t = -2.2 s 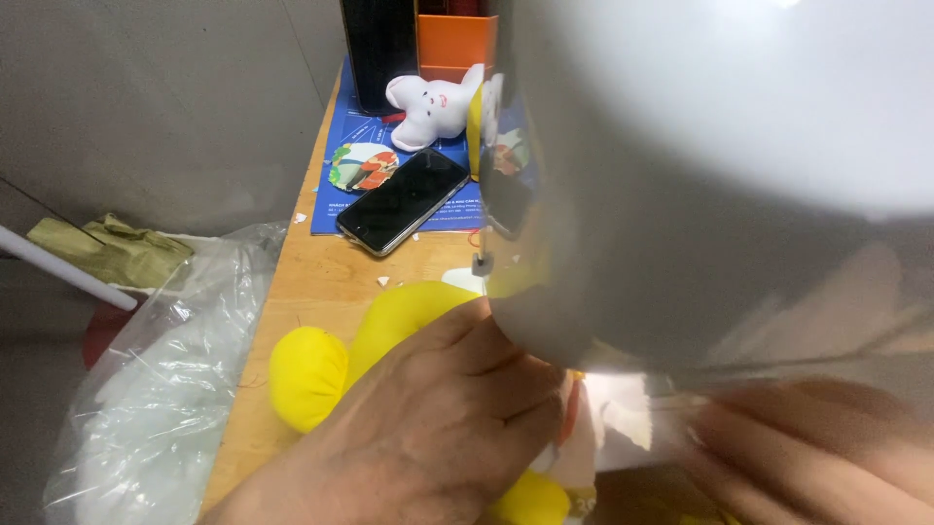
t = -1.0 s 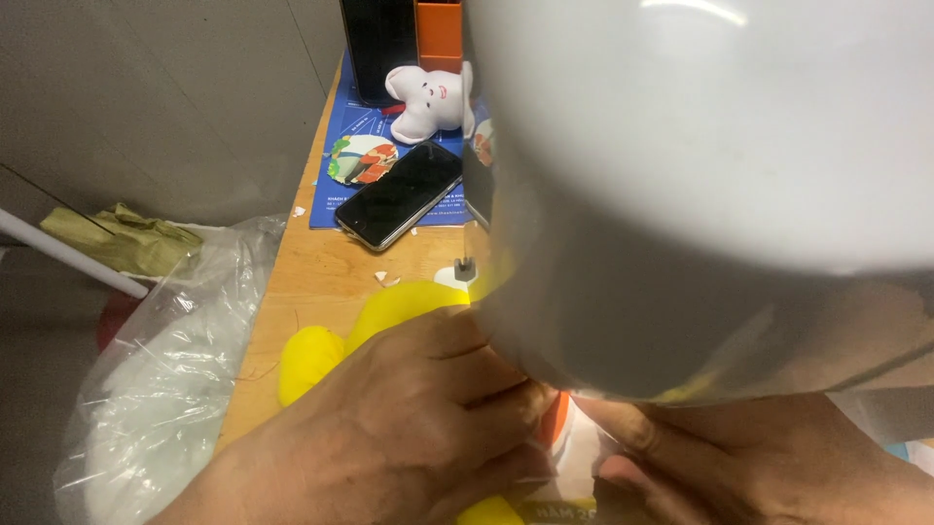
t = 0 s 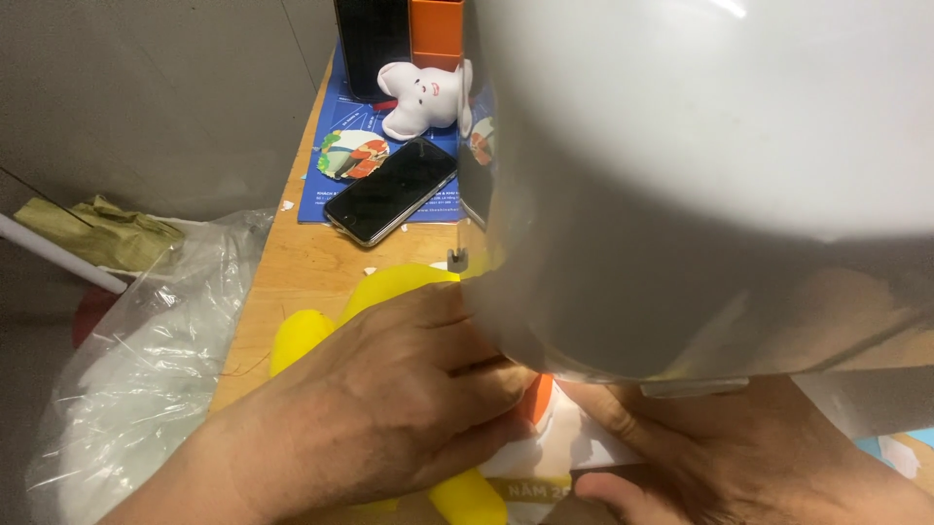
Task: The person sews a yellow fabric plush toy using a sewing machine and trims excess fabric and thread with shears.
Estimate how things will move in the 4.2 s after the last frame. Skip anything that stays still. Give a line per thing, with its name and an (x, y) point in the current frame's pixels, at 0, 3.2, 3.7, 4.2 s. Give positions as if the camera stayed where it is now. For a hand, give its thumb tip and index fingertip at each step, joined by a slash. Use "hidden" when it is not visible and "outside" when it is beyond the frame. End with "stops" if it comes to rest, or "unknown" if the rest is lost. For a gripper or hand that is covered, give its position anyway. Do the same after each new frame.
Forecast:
yellow plush toy: (372, 299) (397, 288) (395, 291) (390, 290)
printed backing paper: (552, 437) (614, 393) (608, 394) (611, 387)
left hand: (538, 392)/(487, 401) (558, 364)/(537, 362) (560, 366)/(533, 365) (551, 358)/(516, 361)

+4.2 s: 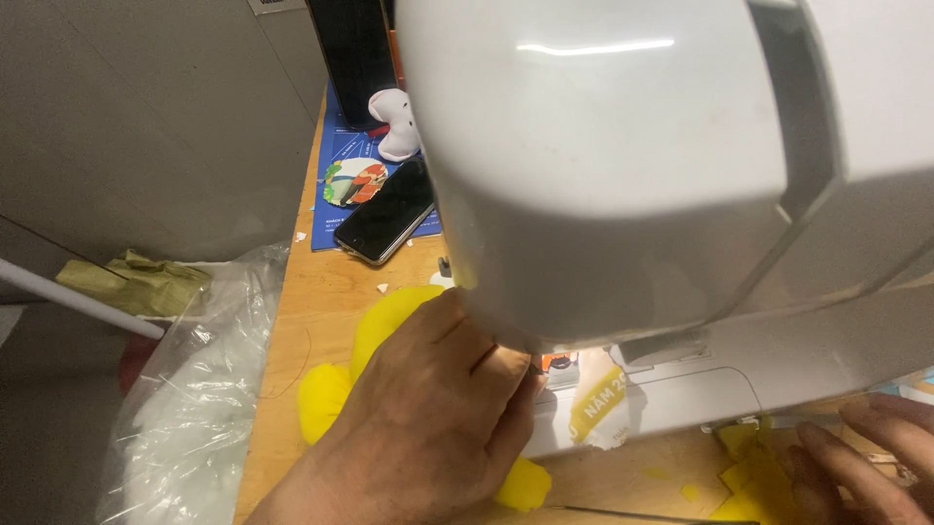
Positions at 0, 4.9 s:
yellow plush toy: (376, 330) outside
printed backing paper: (595, 398) (456, 491)
left hand: (534, 376)/(505, 382) (413, 490)/(428, 476)
right hand: (796, 441)/(808, 436) outside/(910, 404)

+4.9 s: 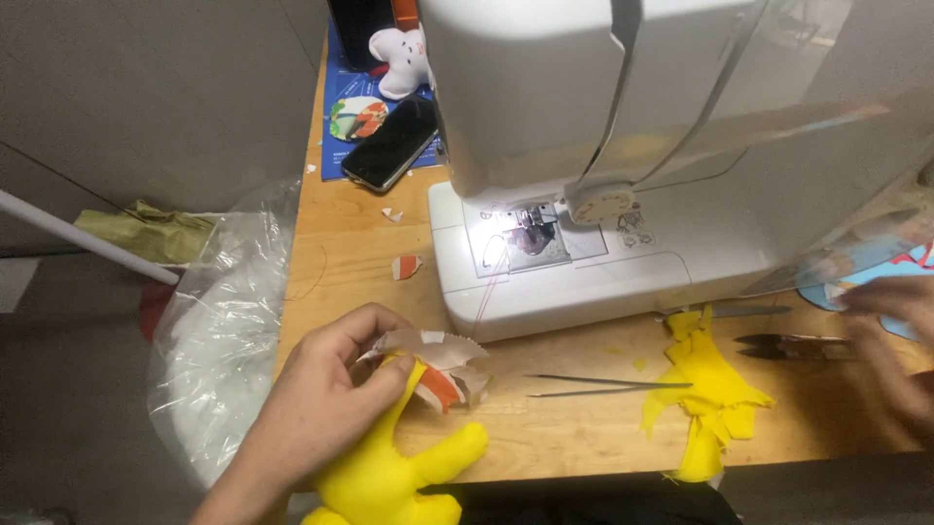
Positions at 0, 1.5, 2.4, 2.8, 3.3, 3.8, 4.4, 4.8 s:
yellow plush toy: (376, 478) (428, 488) (459, 483) (482, 486) (520, 485) (553, 476) (592, 466) (607, 449)
black thread snips: (800, 347) (472, 399) (485, 382) (491, 388) (561, 374) (567, 422) (571, 429) (648, 404)
printed backing paper: (441, 365) (406, 358) (423, 355) (439, 353) (504, 430) (505, 407) (514, 423) (545, 432)
left hand: (404, 362)/(417, 353) (415, 356)/(417, 370) (427, 358)/(431, 371) (445, 357)/(449, 366) (469, 433)/(491, 425) (473, 448)/(491, 477) (522, 439)/(522, 465) (544, 474)/(512, 499)
right hand: (861, 321)/(845, 302) (478, 422)/(439, 377) (484, 399)/(454, 371) (489, 406)/(466, 376) (569, 359)/(522, 372) (595, 419)/(547, 415) (569, 429)/(554, 452) (635, 522)/(560, 384)

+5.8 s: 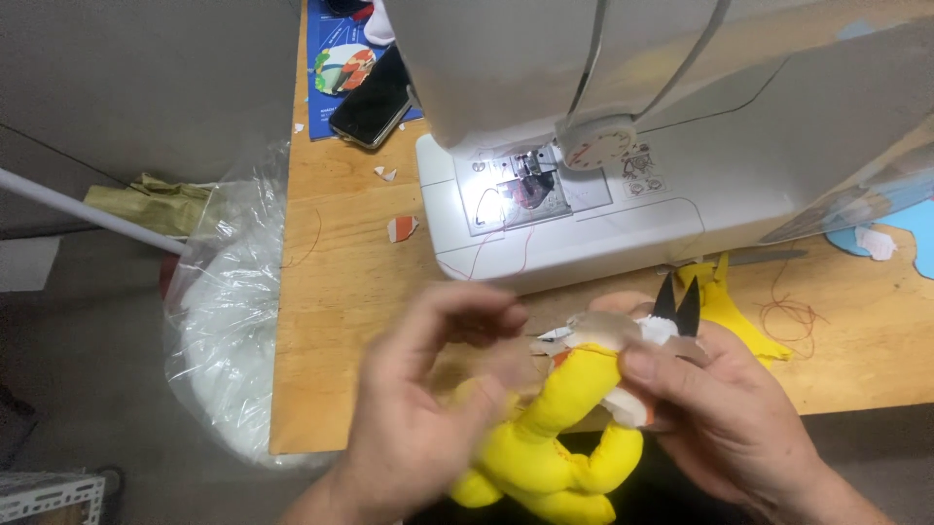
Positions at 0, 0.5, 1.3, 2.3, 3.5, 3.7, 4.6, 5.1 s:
yellow plush toy: (528, 452) (485, 482) (475, 471) (529, 461) (504, 473) (505, 472) (517, 476) (525, 463)
black thread snips: (674, 318) (765, 400) (721, 343) (641, 311) (643, 381) (637, 380) (628, 381) (709, 378)
printed backing paper: (620, 347) (614, 377) (584, 389) (556, 416) (583, 433) (589, 437) (596, 452) (625, 417)
small white paper scrap: hidden hidden hidden (586, 344) (564, 294) stops
left hand: (491, 380)/(509, 307) (558, 407)/(554, 403) (531, 391)/(483, 402) (568, 356)/(555, 359) (576, 388)/(571, 381) (581, 391)/(582, 378) (592, 402)/(598, 387) (604, 385)/(590, 369)
right hand: (630, 364)/(659, 418) (772, 429)/(696, 312) (649, 420)/(621, 340) (591, 315)/(595, 343) (639, 405)/(618, 347) (631, 397)/(611, 353) (619, 398)/(604, 353) (639, 459)/(652, 323)

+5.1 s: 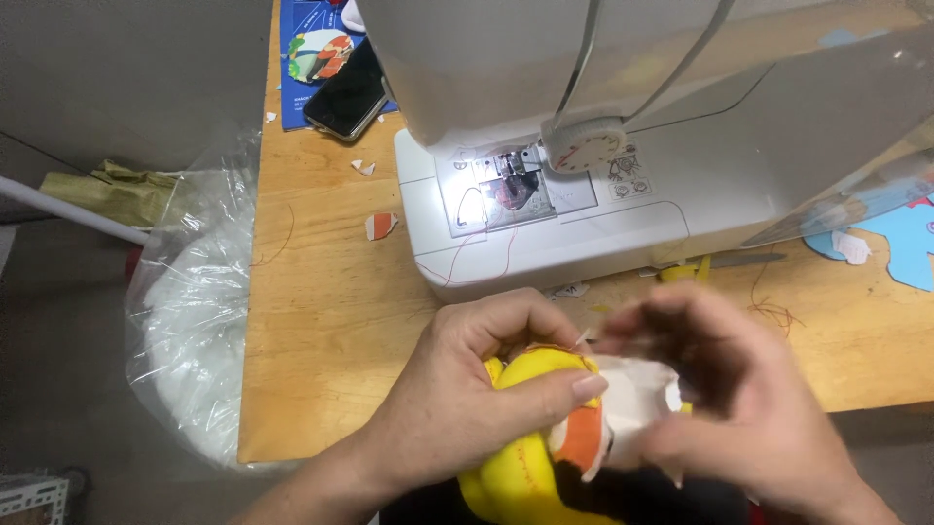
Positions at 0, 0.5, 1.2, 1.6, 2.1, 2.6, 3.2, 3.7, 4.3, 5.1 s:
yellow plush toy: (514, 459) (555, 430) (542, 488) (544, 480) (571, 458) (558, 438) (589, 395) (605, 384) (598, 411) (550, 317)
black thread snips: (693, 372) (647, 329) (657, 300) (736, 257) (684, 342) (798, 293) hidden hidden (704, 279) (755, 277)
printed backing paper: (613, 411) (626, 397) (630, 379) (599, 383) (606, 334) (655, 239) (553, 191) stops
beige paper scrap: hidden hidden hidden (647, 266) (652, 280) (658, 296) stops
left hand: (594, 381)/(580, 364) (555, 434)/(495, 276) (579, 387)/(577, 380) (563, 351)/(560, 351) (571, 376)/(539, 314) (550, 354)/(541, 321) (522, 414)/(497, 319) (325, 330)/(361, 357) (545, 408)/(536, 330) (483, 309)/(461, 266)
right hand: (624, 452)/(639, 318) (590, 383)/(604, 366) (618, 321)/(610, 348) (622, 289)/(690, 197) (670, 338)/(619, 328) (718, 298)/(705, 252) (619, 386)/(616, 310) (645, 380)/(638, 310) (682, 371)/(607, 282) (769, 278)/(680, 237)

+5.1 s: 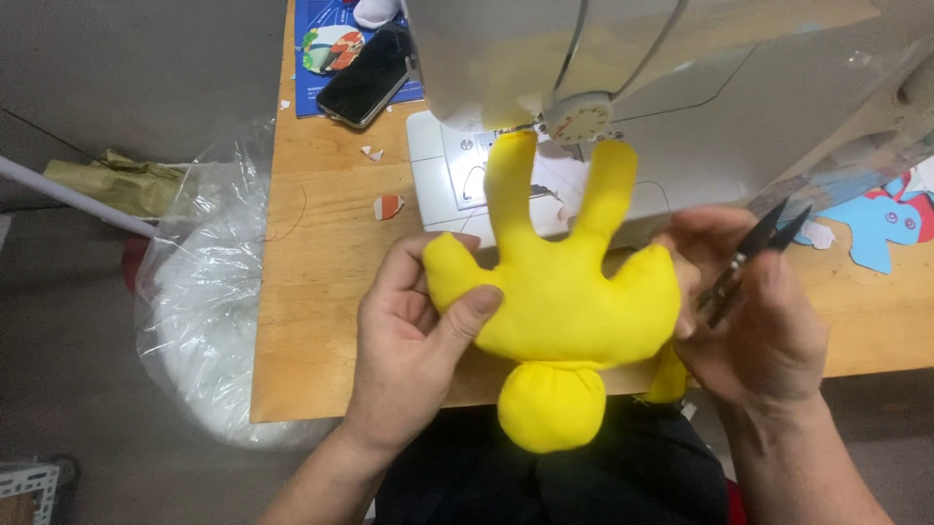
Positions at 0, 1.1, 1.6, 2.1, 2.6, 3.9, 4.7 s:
yellow plush toy: (555, 303) (500, 309) (500, 350) (507, 352) (520, 340) (530, 374) (559, 384)
black thread snips: (749, 262) (634, 301) (658, 295) (639, 308) (646, 297) (657, 326) (643, 275)
left hand: (491, 294)/(469, 255) (520, 383)/(539, 361) (528, 440)/(540, 426) (552, 430)/(548, 437) (559, 438)/(564, 427) (451, 302)/(463, 321) (543, 417)/(539, 342)
right hand: (762, 263)/(679, 227) (581, 366)/(570, 252) (598, 349)/(583, 301) (575, 370)/(583, 325) (584, 321)/(580, 298) (591, 361)/(585, 328) (589, 301)/(584, 280)

